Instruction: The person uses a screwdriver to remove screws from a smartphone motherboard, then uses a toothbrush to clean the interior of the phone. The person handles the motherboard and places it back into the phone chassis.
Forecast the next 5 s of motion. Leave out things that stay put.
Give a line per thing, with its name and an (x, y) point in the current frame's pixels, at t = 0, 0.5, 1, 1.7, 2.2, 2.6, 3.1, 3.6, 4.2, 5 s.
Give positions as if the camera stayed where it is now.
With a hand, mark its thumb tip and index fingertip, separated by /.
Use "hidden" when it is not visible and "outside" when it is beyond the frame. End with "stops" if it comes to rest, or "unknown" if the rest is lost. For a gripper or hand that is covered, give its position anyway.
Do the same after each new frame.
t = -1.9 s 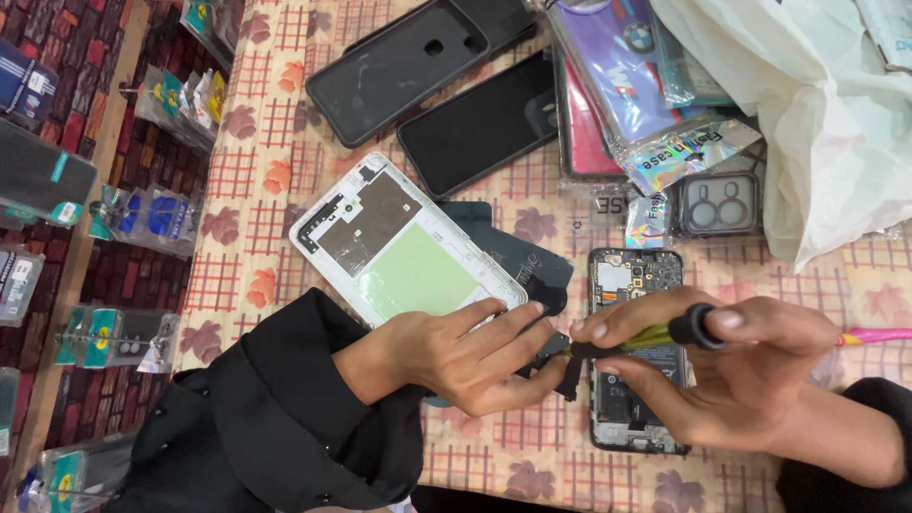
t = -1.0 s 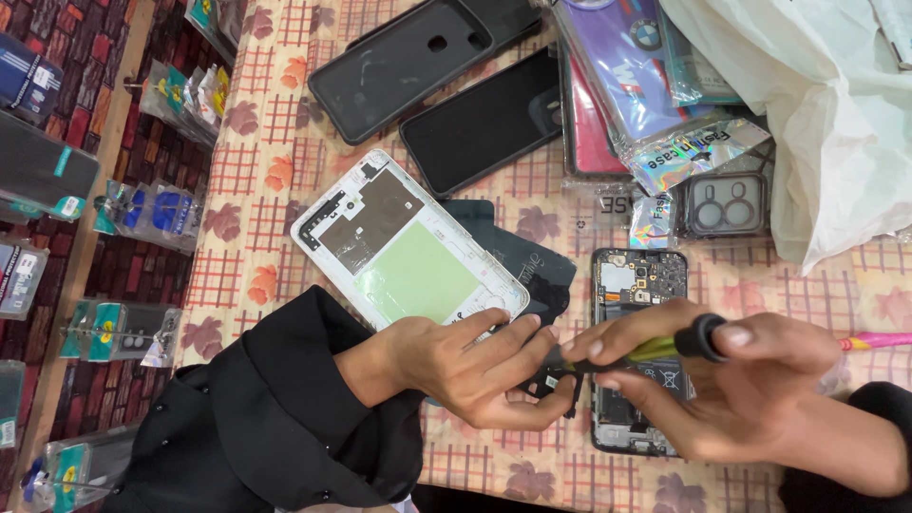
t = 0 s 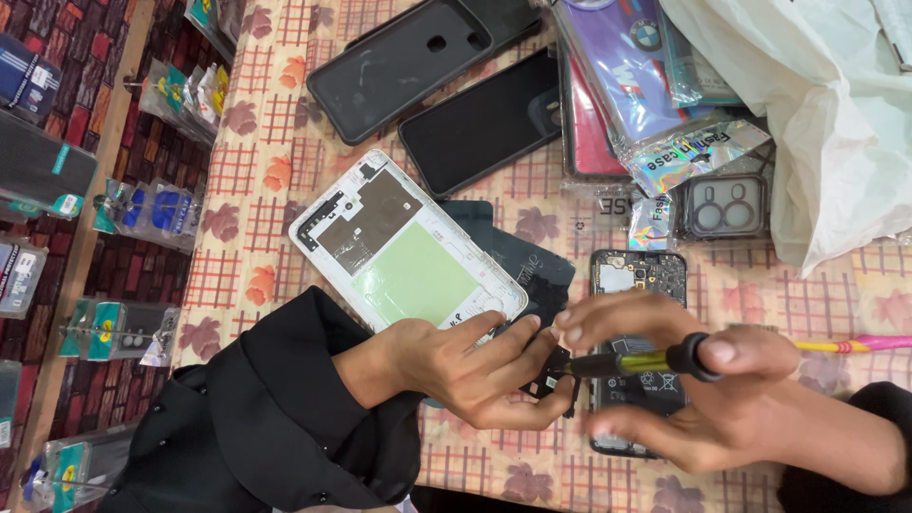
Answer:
green and black screwdriver: (641, 363) (645, 349) (649, 344) (649, 356) (660, 382) (710, 328) (721, 274) (718, 264) (667, 371) (649, 401)
black motherboard cover plate: (550, 376) (554, 374) (557, 371) (557, 379) (556, 375) (559, 360) (512, 288) (525, 305) (551, 410) (548, 408)
left hand: (544, 372)/(562, 374) (542, 370)/(563, 371) (552, 376)/(572, 369) (546, 378)/(564, 373) (547, 386)/(564, 377) (545, 359)/(567, 357) (502, 294)/(519, 274) (513, 317)/(534, 302) (536, 417)/(562, 415) (538, 404)/(555, 410)
right hand: (619, 428)/(606, 331) (691, 340)/(611, 342) (609, 375)/(668, 323) (610, 375)/(694, 323) (641, 397)/(726, 385) (661, 354)/(799, 316) (668, 301)/(784, 247) (670, 292)/(795, 227) (642, 399)/(741, 344) (673, 413)/(642, 326)

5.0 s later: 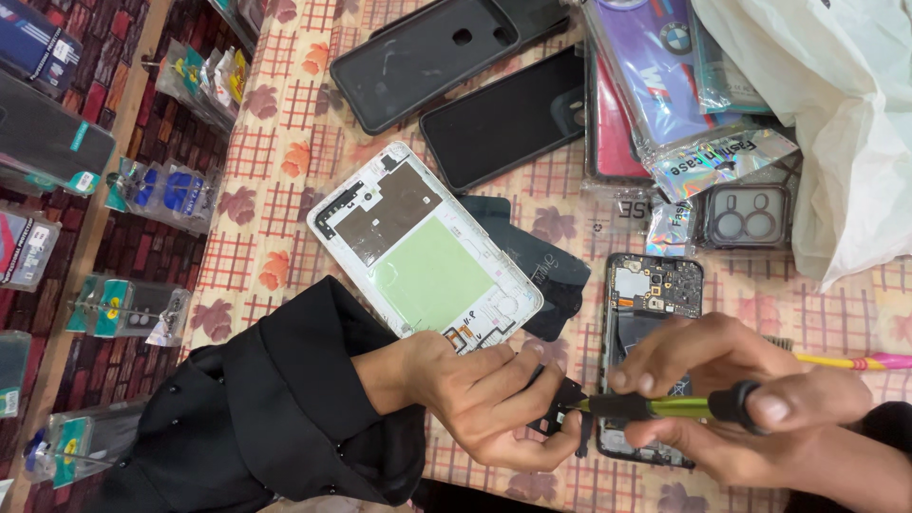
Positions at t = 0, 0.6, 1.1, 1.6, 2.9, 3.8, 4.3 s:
green and black screwdriver: (670, 408) (669, 384) (664, 380) (665, 383) (706, 379) (605, 407) (598, 385)
left hand: (552, 405)/(570, 412) (548, 397)/(556, 404) (553, 402)/(567, 403) (556, 402)/(563, 398) (552, 394)/(552, 401) (557, 394)/(573, 419) (559, 370)/(583, 404)
right hand: (693, 421)/(667, 331) (654, 423)/(724, 353) (684, 405)/(644, 380) (745, 382)/(646, 397) (773, 380)/(697, 414) (594, 423)/(590, 357) (591, 403)/(582, 320)

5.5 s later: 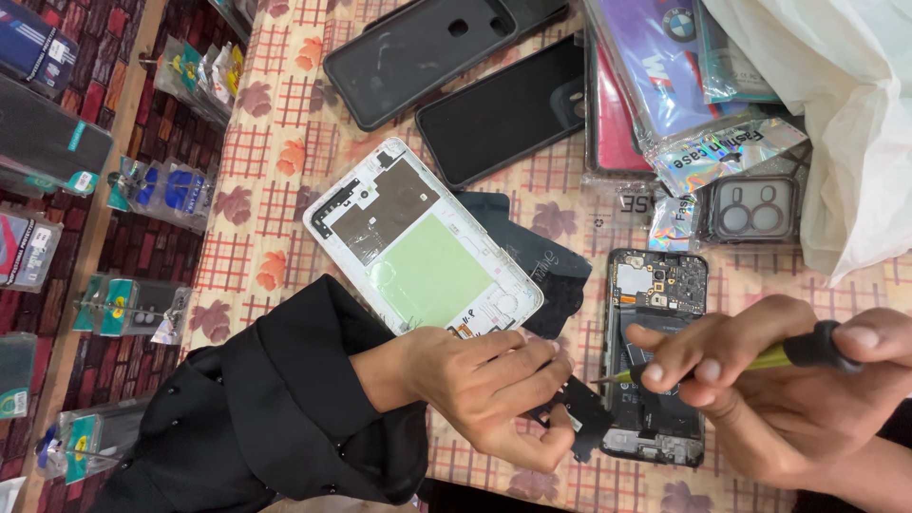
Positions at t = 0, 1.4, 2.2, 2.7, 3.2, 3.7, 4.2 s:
green and black screwdriver: (755, 358) (729, 423) (681, 454) (694, 432) (721, 416) (638, 371) (617, 371)
left hand: (551, 392)/(558, 409) (557, 461)/(571, 432) (557, 455)/(563, 425) (561, 438)/(564, 421) (562, 425)/(567, 422) (549, 404)/(553, 407) (558, 395)/(540, 388)
right hand: (701, 383)/(808, 341) (766, 414)/(671, 463) (727, 482)/(647, 459) (700, 446)/(636, 442) (697, 433)/(643, 428) (608, 410)/(600, 350) (603, 403)/(577, 344)

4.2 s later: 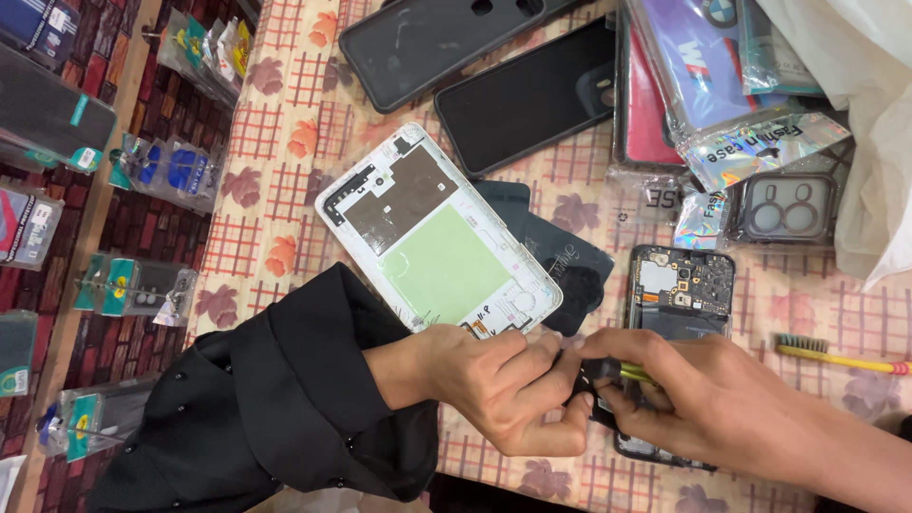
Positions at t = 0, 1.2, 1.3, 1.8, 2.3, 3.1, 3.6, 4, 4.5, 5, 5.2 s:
green and black screwdriver: (633, 372) (640, 341) (676, 316) (711, 356) (720, 378) (720, 382) (694, 359) (688, 349) (684, 333) (684, 351) (693, 342)
black motherboard cover plate: (593, 396) (586, 362) (594, 345) (576, 305) (582, 307) (579, 306) stops
left hand: (574, 396)/(556, 387) (570, 362)/(555, 364) (574, 356)/(568, 336) (574, 303)/(571, 289) (576, 302)/(573, 285) (574, 302)/(571, 288) (572, 299)/(572, 283) (575, 297)/(574, 285) (575, 299)/(575, 282) (574, 291)/(573, 280) (575, 292)/(574, 280)
right hand: (617, 404)/(593, 343) (626, 379)/(608, 310) (661, 340)/(668, 281) (716, 355)/(750, 287) (717, 404)/(672, 346) (742, 415)/(688, 363) (702, 387)/(673, 325) (694, 384)/(660, 330) (649, 346)/(666, 299) (686, 367)/(644, 323) (661, 365)/(652, 312)

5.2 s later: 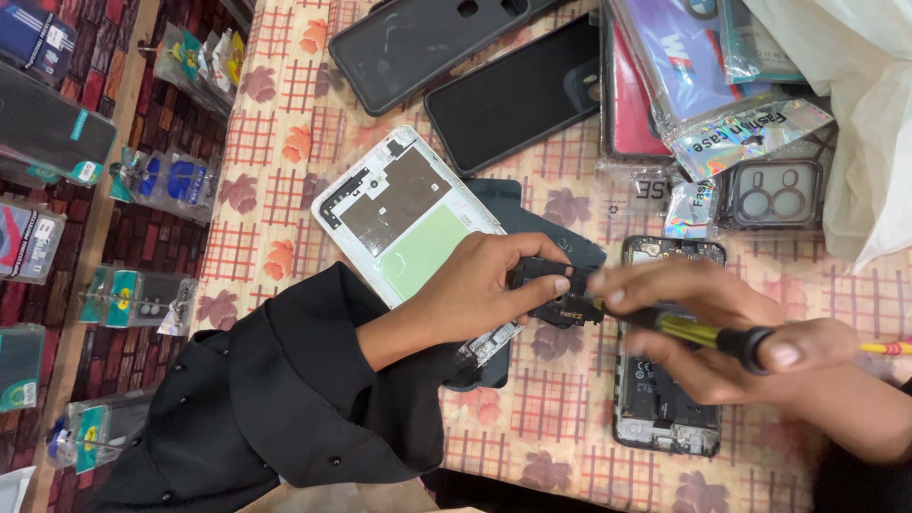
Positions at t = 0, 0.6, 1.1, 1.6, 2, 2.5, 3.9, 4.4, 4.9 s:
green and black screwdriver: (681, 329) (678, 311) (694, 319) (805, 287) (793, 267) (772, 338) (739, 349) (730, 367) (734, 357)
black motherboard cover plate: (570, 292) (570, 293) (574, 291) (570, 280) (568, 294) (580, 395) stops
left hand: (565, 285)/(565, 273) (562, 287)/(564, 277) (568, 295)/(564, 280) (557, 281)/(556, 268) (569, 305)/(582, 272) (564, 376)/(581, 410) (570, 398)/(585, 415) (575, 412)/(581, 410) (568, 389)/(586, 412)
right hand: (651, 353)/(640, 302) (634, 330)/(662, 277) (645, 331)/(673, 275) (722, 285)/(786, 252) (721, 270)/(835, 237) (702, 363)/(754, 310) (683, 390)/(668, 361) (705, 413)/(672, 398) (697, 393)/(658, 386)

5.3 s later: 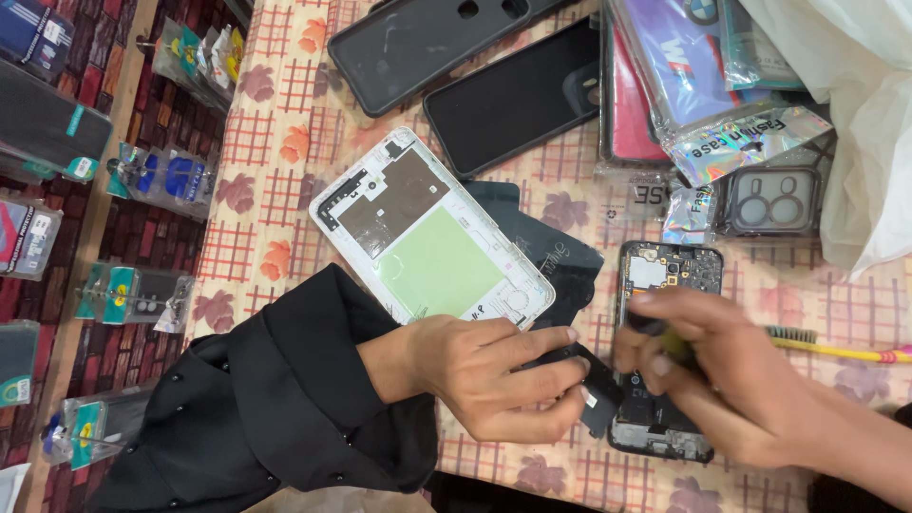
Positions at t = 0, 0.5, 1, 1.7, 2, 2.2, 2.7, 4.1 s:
green and black screwdriver: (673, 342) (642, 354) (612, 338) (665, 284) (863, 229) (849, 242) (841, 235) (769, 368)
black motherboard cover plate: (591, 388) (583, 361) (584, 363) (581, 345) (586, 326) (586, 323) (571, 238) (539, 206)
left hand: (569, 393)/(568, 388) (563, 358)/(543, 356) (569, 366)/(545, 357) (569, 362)/(541, 360) (560, 329)/(568, 311) (557, 316)/(571, 297) (554, 246)/(557, 226) (650, 349)/(654, 270)
right hand: (658, 368)/(633, 298) (610, 366)/(626, 310) (594, 355)/(589, 296) (629, 306)/(652, 235) (808, 234)/(798, 212) (785, 235)/(839, 172) (782, 260)/outside (737, 366)/(726, 345)

